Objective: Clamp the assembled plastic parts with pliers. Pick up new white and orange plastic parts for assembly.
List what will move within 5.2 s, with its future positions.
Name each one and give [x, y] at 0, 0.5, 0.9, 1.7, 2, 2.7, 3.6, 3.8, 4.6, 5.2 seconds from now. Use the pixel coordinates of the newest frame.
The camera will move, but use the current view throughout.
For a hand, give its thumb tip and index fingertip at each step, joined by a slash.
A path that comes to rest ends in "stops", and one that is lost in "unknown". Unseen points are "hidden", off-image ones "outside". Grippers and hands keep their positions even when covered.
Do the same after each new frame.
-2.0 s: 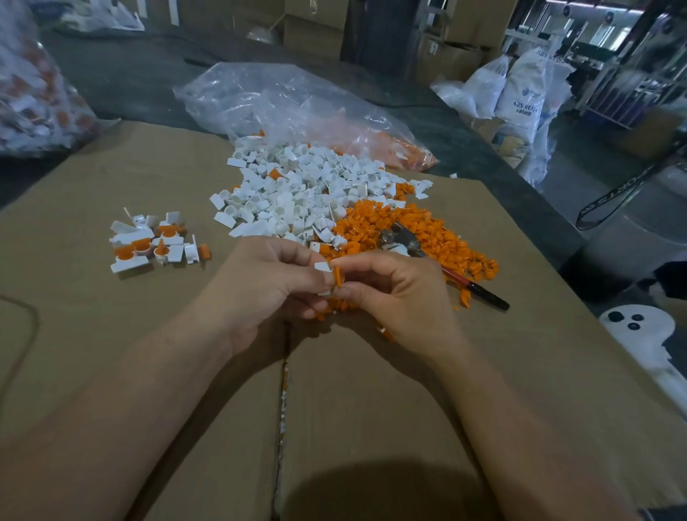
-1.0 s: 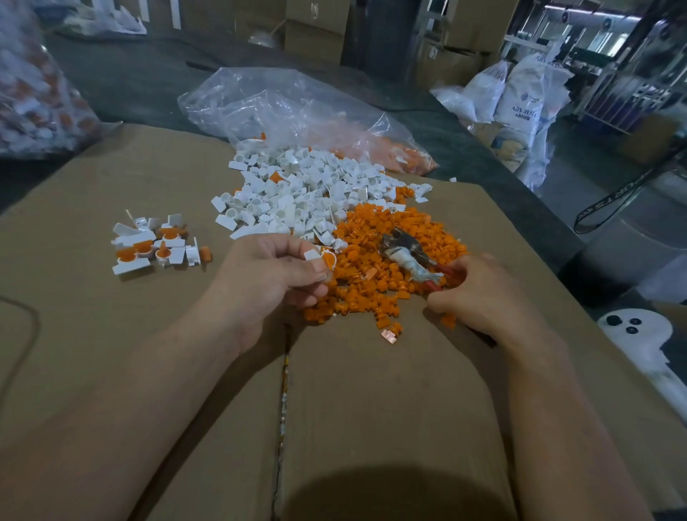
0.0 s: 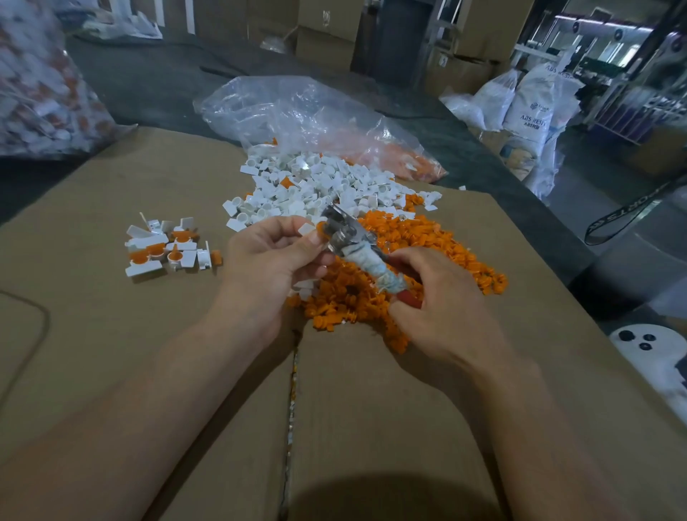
red-handled pliers with taped grip: [378, 267] [375, 274] [369, 274] [419, 260] [426, 262] [424, 272] [431, 264] stops
white and orange plastic assembly: [316, 230] [314, 236] [306, 237] hidden hidden hidden hidden [218, 254] stops
small white plastic part: hidden hidden hidden hidden hidden hidden [285, 248] [304, 263] [331, 280] [335, 271]
left hand: [326, 237]/[317, 230] [319, 241]/[317, 235] [310, 244]/[309, 239] [220, 239]/[227, 228] [251, 247]/[263, 225] [283, 259]/[273, 257] [297, 254]/[297, 234] [341, 274]/[308, 268] [347, 270]/[328, 280] [342, 277]/[345, 262]
right hand: [385, 295]/[378, 254] [385, 301]/[376, 289] [376, 298]/[380, 297] [397, 285]/[431, 249] [405, 286]/[442, 251] [405, 282]/[437, 262] [377, 286]/[379, 284] [358, 307]/[363, 296] [369, 301]/[359, 297] [374, 261]/[363, 244]

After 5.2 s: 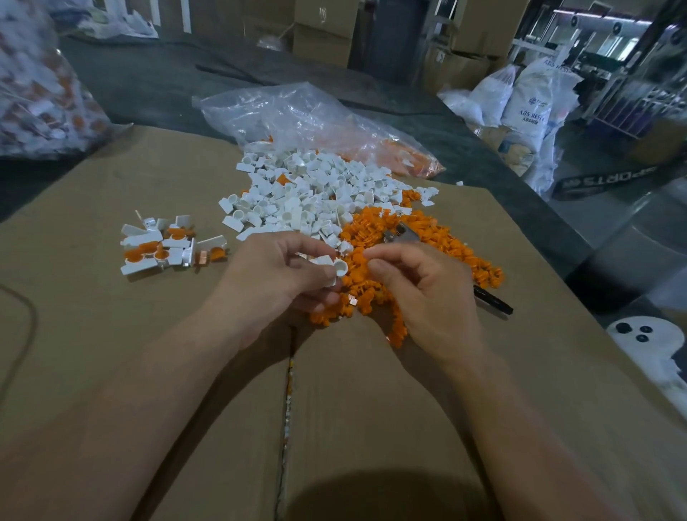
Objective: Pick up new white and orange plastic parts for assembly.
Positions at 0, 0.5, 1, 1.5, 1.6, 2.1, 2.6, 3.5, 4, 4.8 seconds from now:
small orange plastic part: [362, 256] [353, 267] [352, 276] [349, 271] [350, 270] [348, 272] [350, 281] [346, 281] [342, 278] [343, 272]
left hand: [337, 272]/[340, 257] [346, 274]/[339, 262] [355, 272]/[353, 271] [350, 267]/[348, 266] [351, 267]/[349, 265] [342, 271]/[343, 268] [344, 284]/[344, 285] [341, 288]/[336, 286] [340, 288]/[335, 287] [340, 280]/[335, 276]
right hand: [369, 255]/[358, 238] [357, 267]/[352, 266] [350, 275]/[351, 285] [342, 274]/[349, 292] [343, 274]/[352, 291] [348, 265]/[345, 250] [347, 277]/[343, 276] [338, 294]/[331, 270] [338, 297]/[332, 266] [361, 274]/[362, 251]

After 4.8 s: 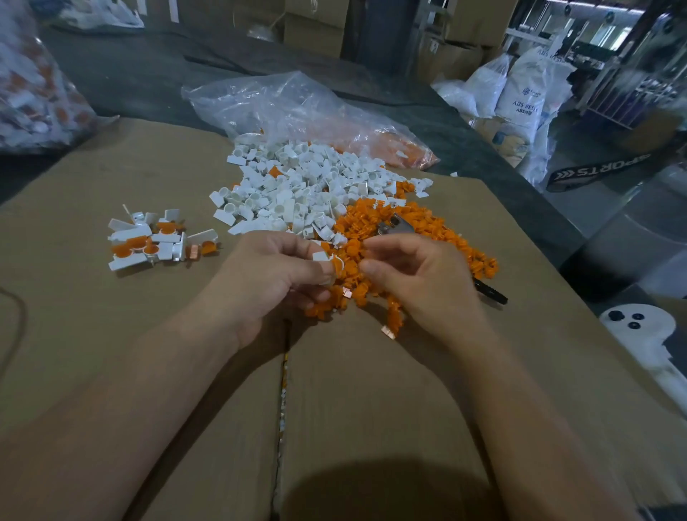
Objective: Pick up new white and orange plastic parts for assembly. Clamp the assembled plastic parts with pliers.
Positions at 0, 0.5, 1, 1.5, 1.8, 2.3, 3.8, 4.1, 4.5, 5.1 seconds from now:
red-handled pliers with taped grip: [401, 226] [415, 262] [411, 224] [366, 246] [363, 250] [360, 258] [415, 247] [413, 258] [414, 259] [402, 228]
small white plastic part: [322, 258] [316, 250] [301, 229] [291, 214] [291, 214] [288, 221] hidden hidden hidden hidden
small orange plastic part: [336, 264] [329, 255] [317, 230] [305, 214] [304, 214] [301, 222] hidden hidden hidden hidden
cluster of assembled white and orange parts: [155, 238] [155, 238] [155, 238] [155, 238] [155, 238] [155, 238] [96, 252] [127, 247] stops
left hand: [334, 272]/[329, 268] [328, 262]/[325, 257] [316, 237]/[309, 230] [308, 219]/[299, 216] [308, 219]/[301, 215] [302, 228]/[297, 223] [200, 237]/[214, 220] [229, 241]/[255, 214] [236, 237]/[249, 240] [324, 246]/[322, 237]
right hand: [355, 266]/[356, 243] [397, 303]/[434, 253] [424, 257]/[413, 224] [380, 278]/[370, 227] [380, 286]/[365, 241] [372, 285]/[361, 272] [393, 269]/[429, 233] [399, 263]/[432, 237] [400, 264]/[428, 243] [339, 290]/[352, 283]

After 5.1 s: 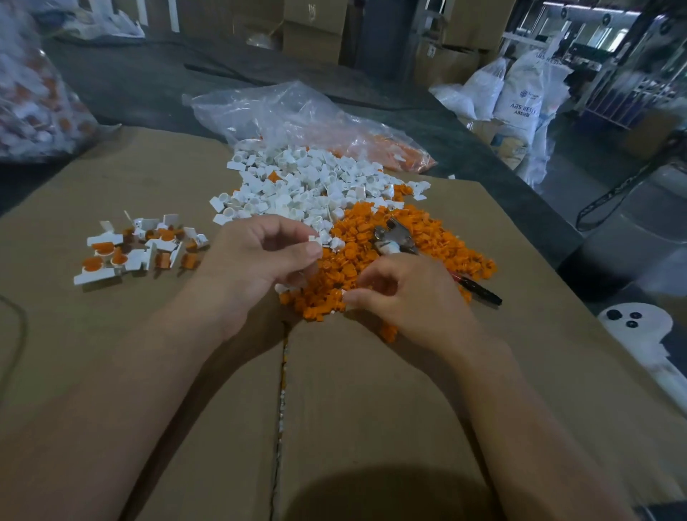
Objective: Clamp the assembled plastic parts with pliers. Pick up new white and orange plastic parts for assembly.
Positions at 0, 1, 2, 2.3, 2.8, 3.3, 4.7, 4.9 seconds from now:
small white plastic part: [313, 245] [335, 262] [332, 265] [341, 253] [341, 257] [341, 264] [325, 259] [326, 259]
small orange plastic part: hidden [365, 249] [349, 269] [352, 261] [349, 267] [349, 275] [337, 265] [338, 267]
left hand: [322, 249]/[320, 240] [342, 282]/[350, 247] [351, 286]/[353, 257] [355, 272]/[354, 243] [348, 270]/[365, 234] [348, 275]/[343, 267] [339, 277]/[328, 278] [340, 277]/[333, 280]
right hand: [337, 292]/[350, 286] [363, 252]/[359, 241] [350, 266]/[333, 256] [358, 259]/[343, 259] [337, 279]/[335, 246] [331, 289]/[343, 253] [334, 286]/[330, 260] [332, 288]/[330, 257]

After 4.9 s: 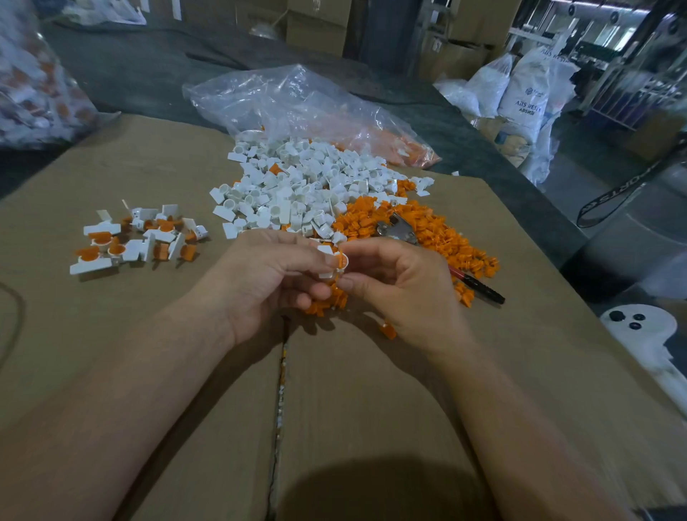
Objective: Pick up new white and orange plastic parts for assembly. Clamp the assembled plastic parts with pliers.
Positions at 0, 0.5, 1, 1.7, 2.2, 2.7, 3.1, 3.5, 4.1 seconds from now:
red-handled pliers with taped grip: [404, 233] [404, 233] [404, 233] [404, 233] [414, 258] [420, 213] [375, 237] [366, 247] [359, 255]
small white plastic part: [327, 252] [328, 256] [328, 258] [324, 252] [323, 249] [307, 224] [291, 206] [290, 207] [286, 216]
small orange plastic part: [340, 261] [343, 265] [343, 268] [337, 260] [336, 254] [322, 228] [306, 206] [305, 206] [299, 216]
left hand: [342, 272]/[335, 274] [341, 277]/[333, 275] [337, 280]/[333, 279] [336, 271]/[327, 265] [336, 264]/[329, 262] [320, 234]/[315, 230] [310, 212]/[300, 213] [308, 217]/[301, 214] [299, 226]/[295, 225]
right hand: [333, 283]/[332, 251] [335, 278]/[337, 234] [341, 276]/[339, 244] [393, 240]/[409, 215] [402, 294]/[432, 268] [428, 252]/[413, 216] [393, 275]/[376, 216] [384, 280]/[366, 230] [378, 282]/[365, 276]

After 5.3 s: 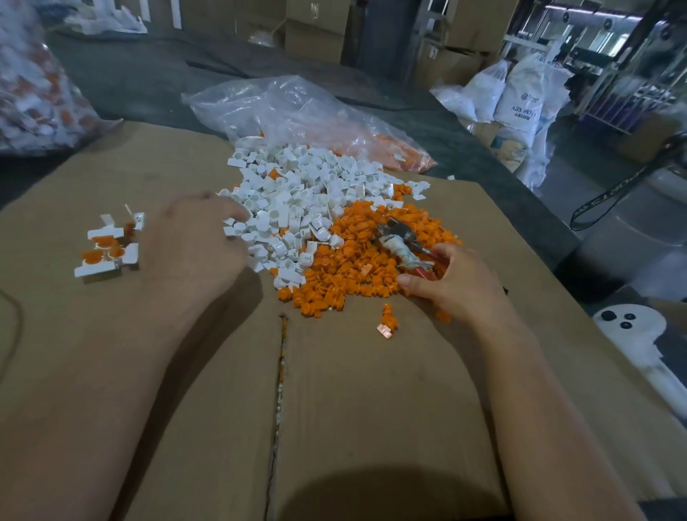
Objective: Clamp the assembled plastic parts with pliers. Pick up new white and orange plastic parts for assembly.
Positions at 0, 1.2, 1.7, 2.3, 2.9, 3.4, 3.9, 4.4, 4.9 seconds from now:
red-handled pliers with taped grip: [411, 252] [398, 228] stops
small white plastic part: hidden [320, 253] [328, 259] [339, 262] [334, 270] [332, 265] [330, 255] [323, 258] [323, 261]
small orange plastic part: hidden hidden [371, 255] [352, 256] [346, 262] [347, 263] [345, 261] [338, 267] [335, 265]
left hand: [229, 235]/[241, 212] [315, 244]/[334, 237] [329, 255]/[345, 253] [337, 262]/[350, 252] [339, 268]/[347, 255] [335, 264]/[339, 257] [346, 272]/[343, 263] [340, 276]/[329, 273] [337, 275]/[333, 272]
right hand: [393, 275]/[429, 242] [344, 283]/[344, 266] [369, 255]/[369, 255] [351, 259]/[354, 264] [337, 266]/[346, 272] [340, 276]/[336, 242] [334, 271]/[335, 237] [325, 286]/[331, 235] [336, 281]/[328, 250]

